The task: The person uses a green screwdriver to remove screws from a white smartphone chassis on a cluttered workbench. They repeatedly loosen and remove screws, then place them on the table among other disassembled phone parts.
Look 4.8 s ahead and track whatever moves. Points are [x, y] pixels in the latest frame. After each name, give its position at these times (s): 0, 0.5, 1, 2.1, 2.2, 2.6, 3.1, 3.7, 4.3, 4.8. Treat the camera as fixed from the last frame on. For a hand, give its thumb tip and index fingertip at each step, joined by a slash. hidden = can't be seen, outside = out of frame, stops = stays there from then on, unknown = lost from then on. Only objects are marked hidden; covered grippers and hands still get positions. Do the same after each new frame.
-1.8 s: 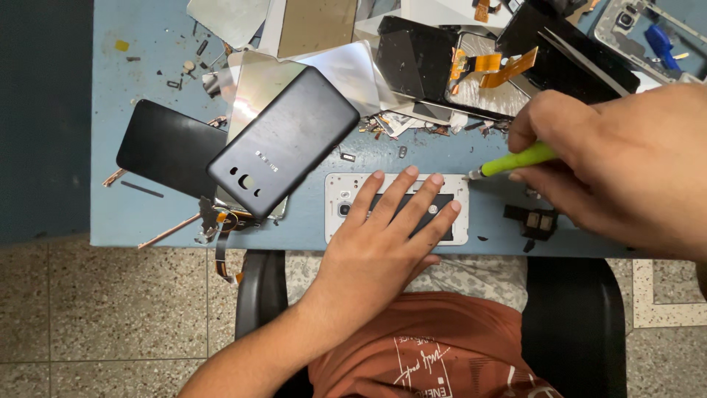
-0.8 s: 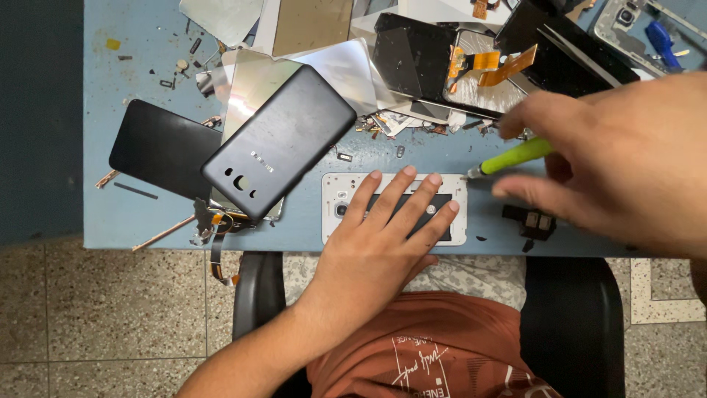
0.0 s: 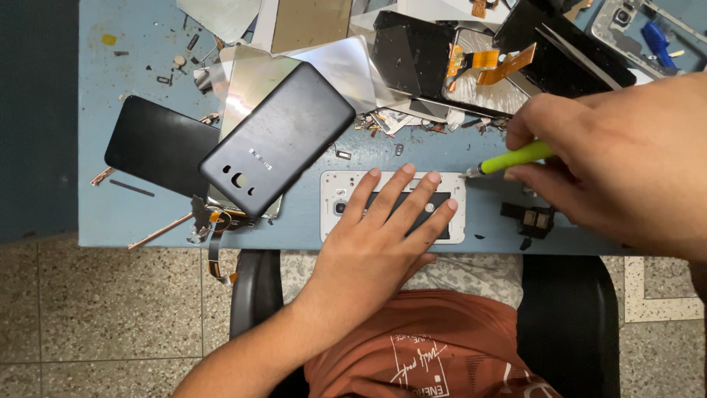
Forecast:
green screwdriver: [521, 155] [525, 147] [520, 154] [541, 163] [548, 168] [522, 156] [541, 203] [578, 222] [629, 213] [594, 161]
small black speaker module: [530, 218] [530, 218] [530, 218] [530, 218] [530, 218] [530, 218] [530, 218] [531, 226] [561, 221] [566, 202]
right hand: [511, 180]/[526, 142] [505, 179]/[533, 147] [510, 179]/[527, 140] [533, 179]/[531, 85] [541, 181]/[554, 85] [519, 181]/[556, 78] [518, 237]/[504, 173] [538, 245]/[537, 200] [585, 233]/[590, 193] [550, 176]/[563, 141]

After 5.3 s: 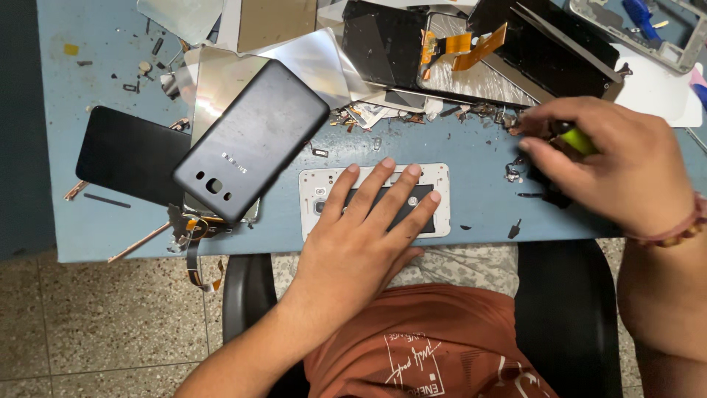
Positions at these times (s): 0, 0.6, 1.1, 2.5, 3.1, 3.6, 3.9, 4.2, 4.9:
green screwdriver: [574, 138] [568, 119] [577, 114] [500, 83] [462, 71] [433, 75] [436, 69] [412, 90] [377, 53]
clear plastic sheet: [344, 59] [344, 59] [344, 59] [344, 59] [344, 59] [344, 62] [344, 60] [338, 58] [321, 33]
foil-backed display with orange flex cable: [464, 60] [464, 60] [464, 60] [454, 40] [443, 17] [436, 6] [439, 3] [453, 33] [453, 33]
black phone screen panel: [384, 43] [384, 43] [384, 43] [387, 34] [391, 32] [376, 20] [377, 18] [383, 10] [383, 10]
right hand: [527, 149]/[536, 118] [519, 121]/[535, 98] [530, 116]/[540, 97] [457, 116]/[468, 66] [428, 84]/[439, 61] [404, 96]/[414, 66] [416, 82]/[419, 62] [391, 109]/[389, 77] [358, 74]/[363, 46]

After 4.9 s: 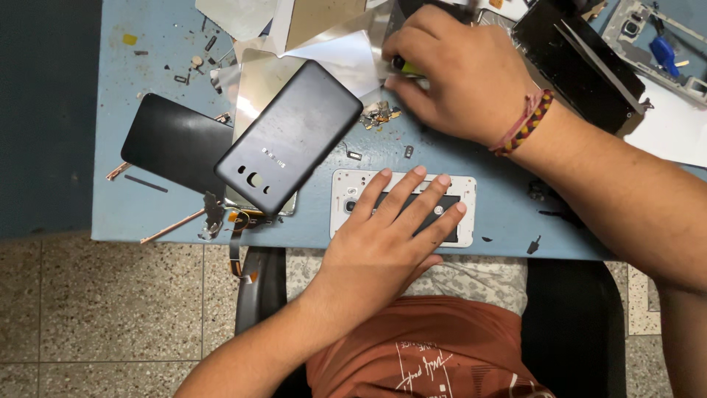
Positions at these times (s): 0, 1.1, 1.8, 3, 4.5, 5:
green screwdriver: [409, 67] [397, 108] [371, 110] [642, 258] outside [633, 211]
white smartphone chassis: [403, 208] [403, 208] [403, 208] [413, 200] [405, 201] [349, 156]
small black speaker module: [575, 208] [575, 208] [575, 208] [575, 208] [665, 159] [657, 161]
left hand: [435, 262]/[460, 207] [434, 261]/[463, 208] [436, 260]/[461, 207] [413, 244]/[404, 171] [394, 253]/[356, 179] [362, 210]/[295, 162]
right hand: [388, 86]/[397, 60] [396, 119]/[351, 95] [368, 128]/[351, 109] [649, 233]/[618, 223] [643, 186]/[665, 171] [582, 209]/[610, 178]

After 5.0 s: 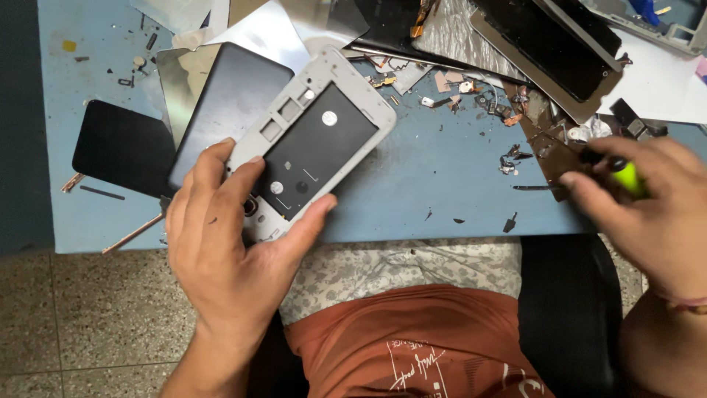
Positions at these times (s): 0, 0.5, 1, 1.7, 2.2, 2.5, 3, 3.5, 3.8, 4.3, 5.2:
green screwdriver: [626, 177] [671, 198] [602, 166] [567, 143] [516, 146] [510, 136] [479, 182] [458, 206] [484, 179] [579, 122] [551, 122]
white smartphone chassis: [306, 146] [397, 195] [406, 195] stops
left hand: [332, 200]/[253, 157] [401, 245]/[362, 188] [409, 245]/[380, 186] [410, 244]/[392, 179] [409, 247]/[394, 184] [411, 243]/[400, 181] [415, 239]/[413, 174] [415, 237]/[413, 171] [417, 237]/[413, 175] [417, 239]/[420, 179] [415, 238]/[422, 180]
right hand: [572, 179]/[600, 143] [620, 195]/[603, 171] [619, 178]/[601, 161] [556, 151]/[566, 124] [498, 157]/[517, 131] [494, 140]/[510, 123] [467, 192]/[458, 160] [454, 224]/[429, 173] [482, 195]/[459, 157] [572, 131]/[576, 101] [536, 129]/[538, 92]

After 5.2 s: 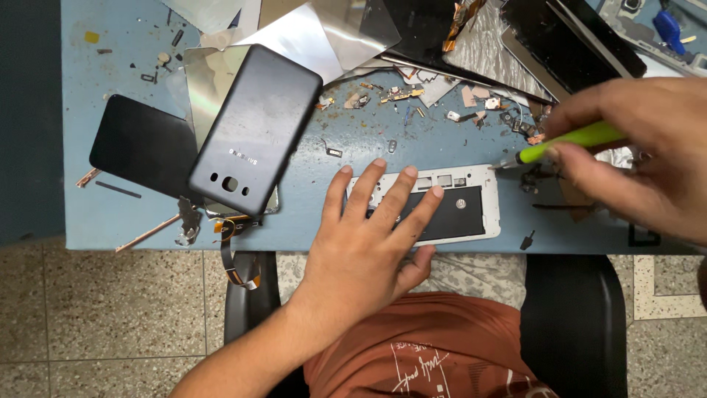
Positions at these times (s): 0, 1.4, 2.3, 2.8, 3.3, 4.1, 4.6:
green screwdriver: [569, 142] [545, 146] [529, 147] [521, 148] [495, 132] [564, 134] [575, 132]
left hand: [425, 249]/[436, 192] [428, 248]/[436, 193] [426, 241]/[434, 186] [426, 237]/[417, 175] stops
right hand: [553, 148]/[557, 112] [533, 184]/[536, 152] [511, 175]/[508, 141] [488, 173]/[499, 150] [467, 166]/[485, 127] [558, 146]/[579, 131] [562, 155]/[562, 132]

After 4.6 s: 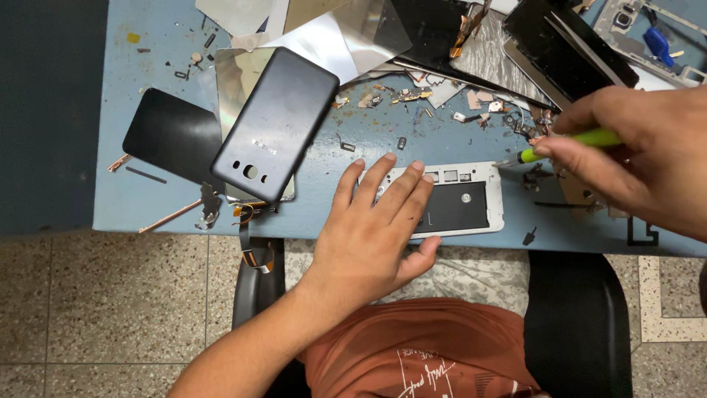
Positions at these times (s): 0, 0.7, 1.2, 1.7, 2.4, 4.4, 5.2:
green screwdriver: [574, 140] [563, 146] [563, 143] [562, 144] [569, 147] [559, 137] [554, 133]
right hand: [563, 161]/[563, 141] [556, 174]/[555, 143] [553, 169]/[550, 140] [549, 173]/[555, 131] [552, 175]/[555, 139] [554, 150]/[548, 122] [555, 143]/[555, 120]

